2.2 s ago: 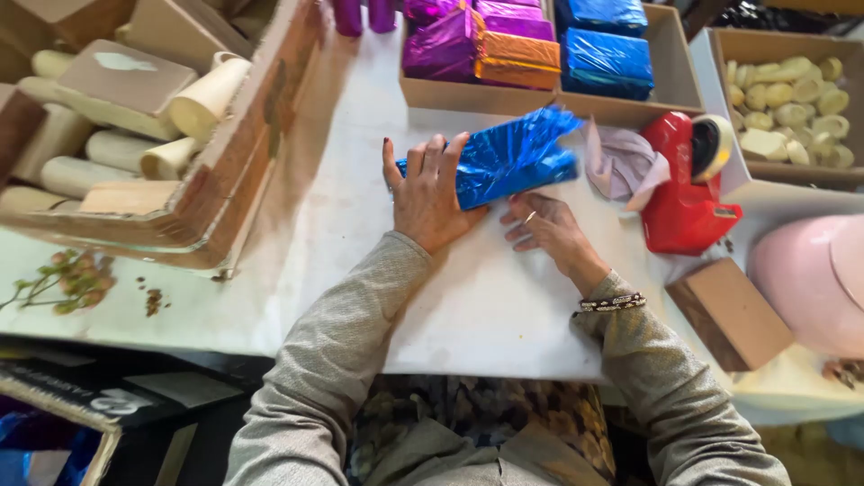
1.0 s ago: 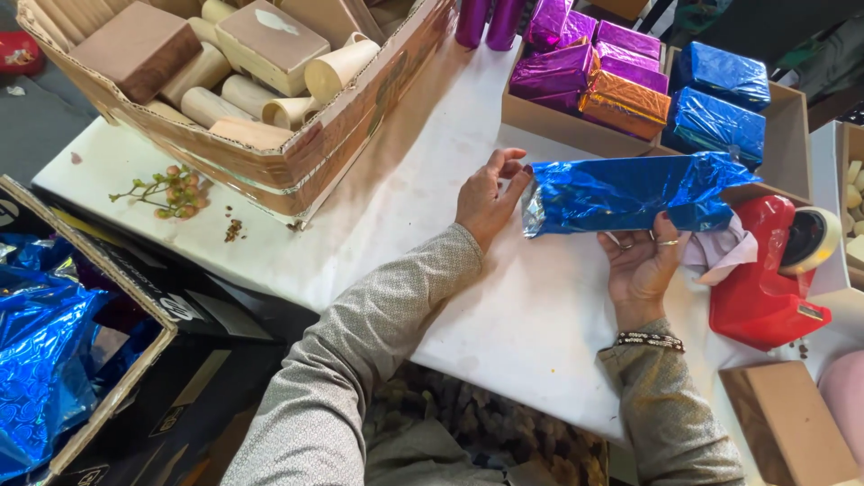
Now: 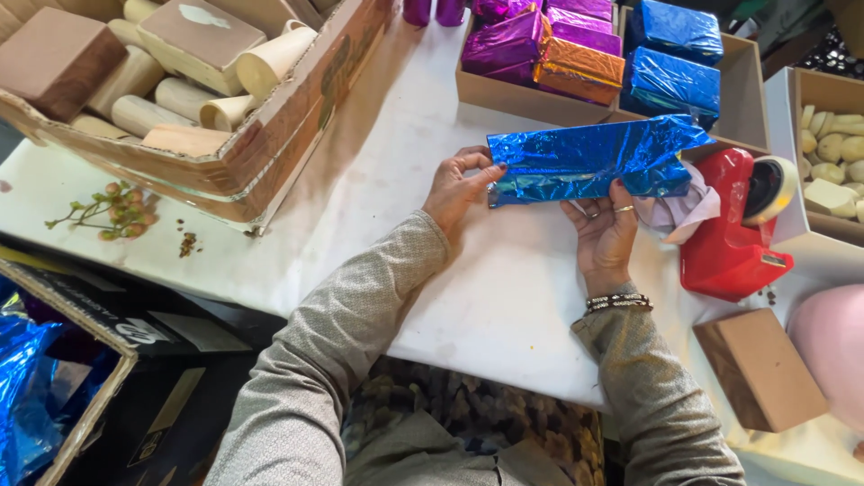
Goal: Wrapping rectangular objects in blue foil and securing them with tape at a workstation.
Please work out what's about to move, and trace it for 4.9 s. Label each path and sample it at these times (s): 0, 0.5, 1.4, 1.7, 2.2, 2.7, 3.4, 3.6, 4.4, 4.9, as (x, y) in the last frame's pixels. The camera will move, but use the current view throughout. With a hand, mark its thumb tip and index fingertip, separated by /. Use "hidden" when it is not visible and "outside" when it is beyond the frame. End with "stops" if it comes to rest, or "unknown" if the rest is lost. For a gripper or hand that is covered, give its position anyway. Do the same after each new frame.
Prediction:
block wrapped in blue foil: (591, 162) (588, 162) (608, 169) (565, 183) (598, 178) (606, 167) (591, 166) (602, 165) (580, 169) (593, 166)
left hand: (501, 169)/(494, 183) (518, 203)/(519, 189) (491, 160)/(477, 137) (515, 196)/(512, 151) (518, 225)/(533, 184) (519, 195)/(521, 214) (496, 169)/(504, 179) (494, 170)/(495, 178) (506, 190)/(501, 198) (477, 162)/(487, 169)
right hand: (620, 184)/(601, 174) (619, 185)/(598, 177) (600, 201)/(633, 182) (580, 202)/(591, 182) (638, 186)/(632, 165) (647, 185)/(636, 171) (611, 187)/(611, 170) (620, 185)/(619, 170) (606, 185)/(606, 171) (615, 184)/(622, 170)

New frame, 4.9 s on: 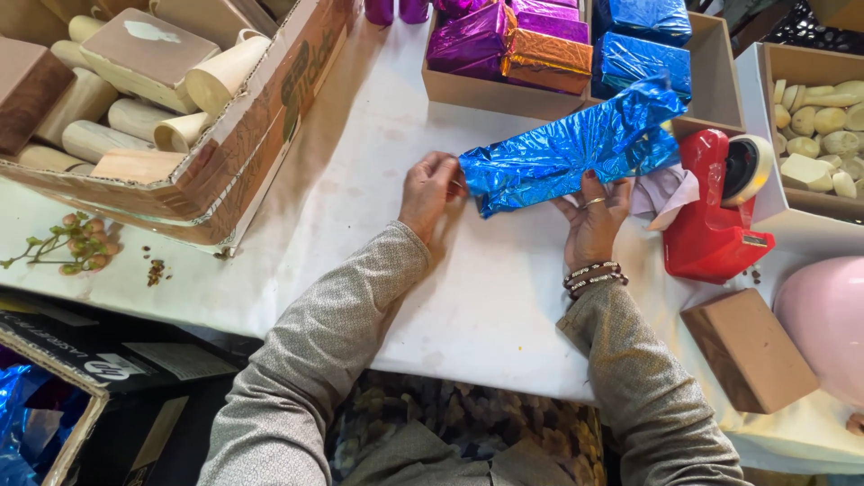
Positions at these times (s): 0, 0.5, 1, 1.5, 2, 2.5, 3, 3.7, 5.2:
block wrapped in blue foil: (567, 155) (543, 189) (520, 193) (530, 190) (538, 187) (535, 188) (535, 185) (532, 185) (525, 191)
left hand: (452, 159)/(462, 165) (505, 226)/(499, 152) (488, 222)/(500, 190) (494, 217)/(511, 180) (511, 219)/(506, 214) (471, 205)/(496, 191) (472, 202)/(489, 185) (473, 208)/(476, 213) (508, 208)/(477, 162)
right hand: (590, 172)/(597, 157) (553, 220)/(597, 179) (547, 213)/(569, 183) (548, 210)/(568, 179) (554, 208)/(583, 169) (559, 206)/(570, 174) (562, 208)/(568, 175) (557, 206)/(574, 171) (526, 222)/(545, 178)

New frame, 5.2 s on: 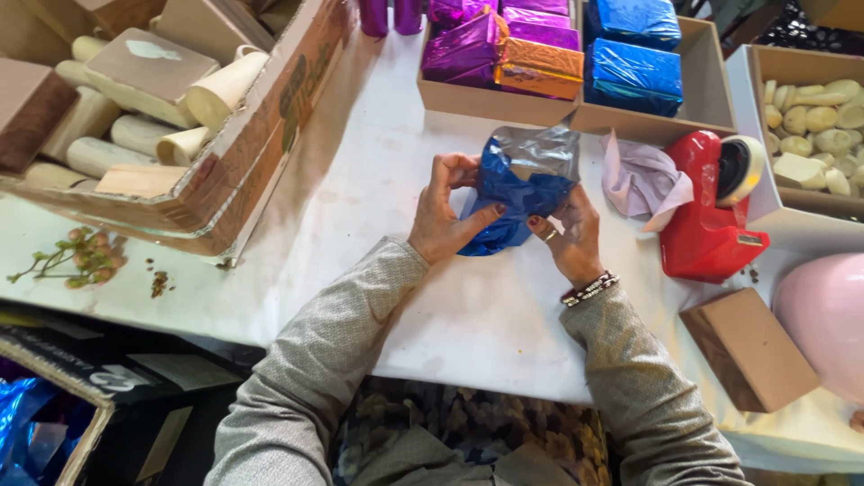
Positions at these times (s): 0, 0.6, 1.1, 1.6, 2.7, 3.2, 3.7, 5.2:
block wrapped in blue foil: (520, 192) (570, 163) (589, 157) (572, 158) (582, 162) (568, 165) (567, 167) (595, 166)
left hand: (502, 209)/(471, 164) (500, 232)/(501, 182) (492, 202)/(495, 188) (497, 213)/(491, 209) (485, 187)/(468, 151) (470, 186)/(452, 188) (473, 194)/(473, 186) (498, 270)/(507, 236)
right hand: (522, 223)/(539, 179) (595, 185)/(592, 164) (625, 170)/(609, 156) (599, 175)/(592, 163) (609, 172)/(601, 158) (597, 176)/(590, 164) (597, 174)/(590, 162) (632, 174)/(623, 151)

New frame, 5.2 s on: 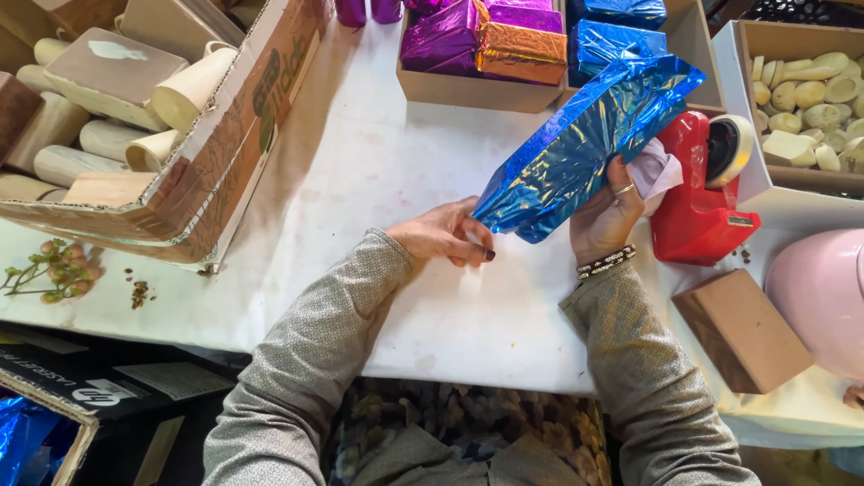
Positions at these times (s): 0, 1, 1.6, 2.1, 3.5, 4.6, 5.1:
block wrapped in blue foil: (581, 151) (571, 146) (565, 148) (566, 149) (562, 155) (504, 193) (514, 197)
left hand: (487, 261)/(495, 226) (499, 225)/(485, 190) (499, 222)/(481, 215) (492, 220)/(484, 211) (478, 200)/(460, 153) (491, 214)/(460, 167) (492, 215)/(471, 179)
right hand: (619, 158)/(609, 134) (610, 161)/(597, 144) (599, 159)/(593, 145) (600, 160)/(599, 142) (601, 160)/(596, 135) (515, 223)/(530, 166) (527, 215)/(560, 169)

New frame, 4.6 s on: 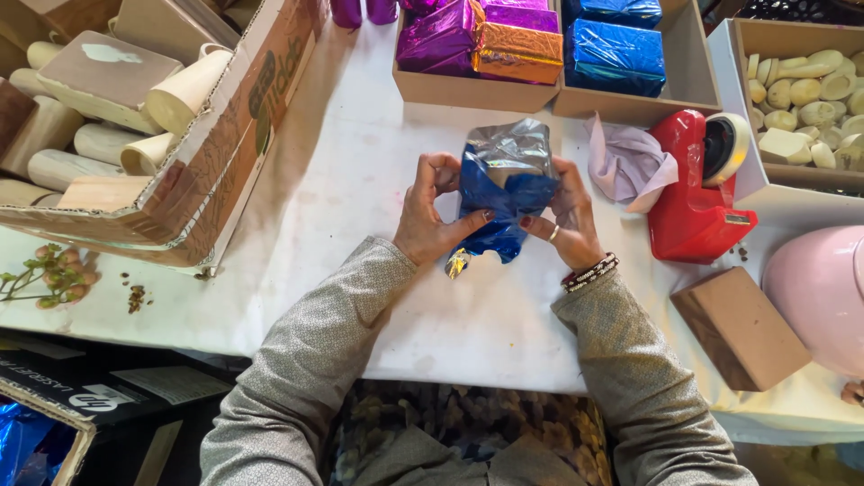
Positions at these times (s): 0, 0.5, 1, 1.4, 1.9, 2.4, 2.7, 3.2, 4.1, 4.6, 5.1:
block wrapped in blue foil: (504, 193) (513, 196) (509, 196) (510, 202) (534, 196) (547, 182) (518, 201) (515, 193) (518, 188) stops
left hand: (490, 214)/(459, 167) (492, 215)/(470, 179) (497, 224)/(462, 140) (497, 188)/(480, 124) (543, 238)/(516, 177) (578, 211)/(554, 199) (564, 142)/(547, 125) (487, 242)/(490, 180) (505, 218)/(485, 150) (510, 217)/(475, 157) (509, 213)/(474, 165)
right hand: (514, 223)/(529, 166) (527, 214)/(559, 168) (508, 234)/(534, 168) (491, 227)/(510, 181) (504, 220)/(522, 174) (502, 211)/(526, 160) (497, 227)/(521, 175) (499, 224)/(518, 182) (543, 222)/(554, 158) (551, 214)/(566, 154) (553, 212)/(574, 167)

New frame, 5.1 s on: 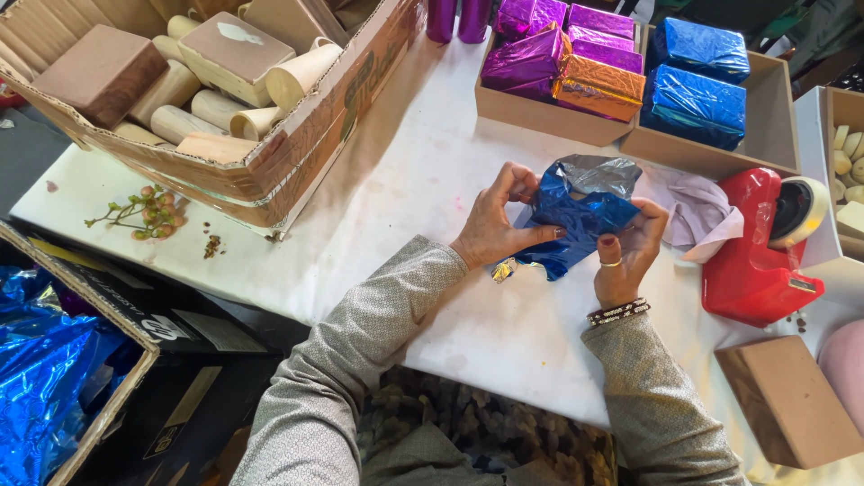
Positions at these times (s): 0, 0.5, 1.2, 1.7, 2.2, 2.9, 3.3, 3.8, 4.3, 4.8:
block wrapped in blue foil: (576, 213) (580, 215) (576, 215) (568, 220) (574, 217) (570, 228) (569, 224) (566, 231) (573, 223) (573, 227)
left hand: (561, 235)/(535, 183) (562, 233)/(537, 185) (556, 229)/(535, 197) (561, 232)/(552, 206) (562, 241)/(543, 169) (565, 238)/(551, 211) (576, 231)/(559, 179) (577, 227)/(581, 203) (578, 232)/(550, 202) (576, 238)/(569, 216)
right hand: (605, 240)/(633, 201) (598, 239)/(631, 204) (614, 242)/(632, 215) (586, 243)/(599, 215) (591, 243)/(628, 196) (580, 240)/(602, 221) (582, 237)/(600, 217) (593, 237)/(600, 200) (599, 233)/(619, 218) (587, 241)/(599, 225)

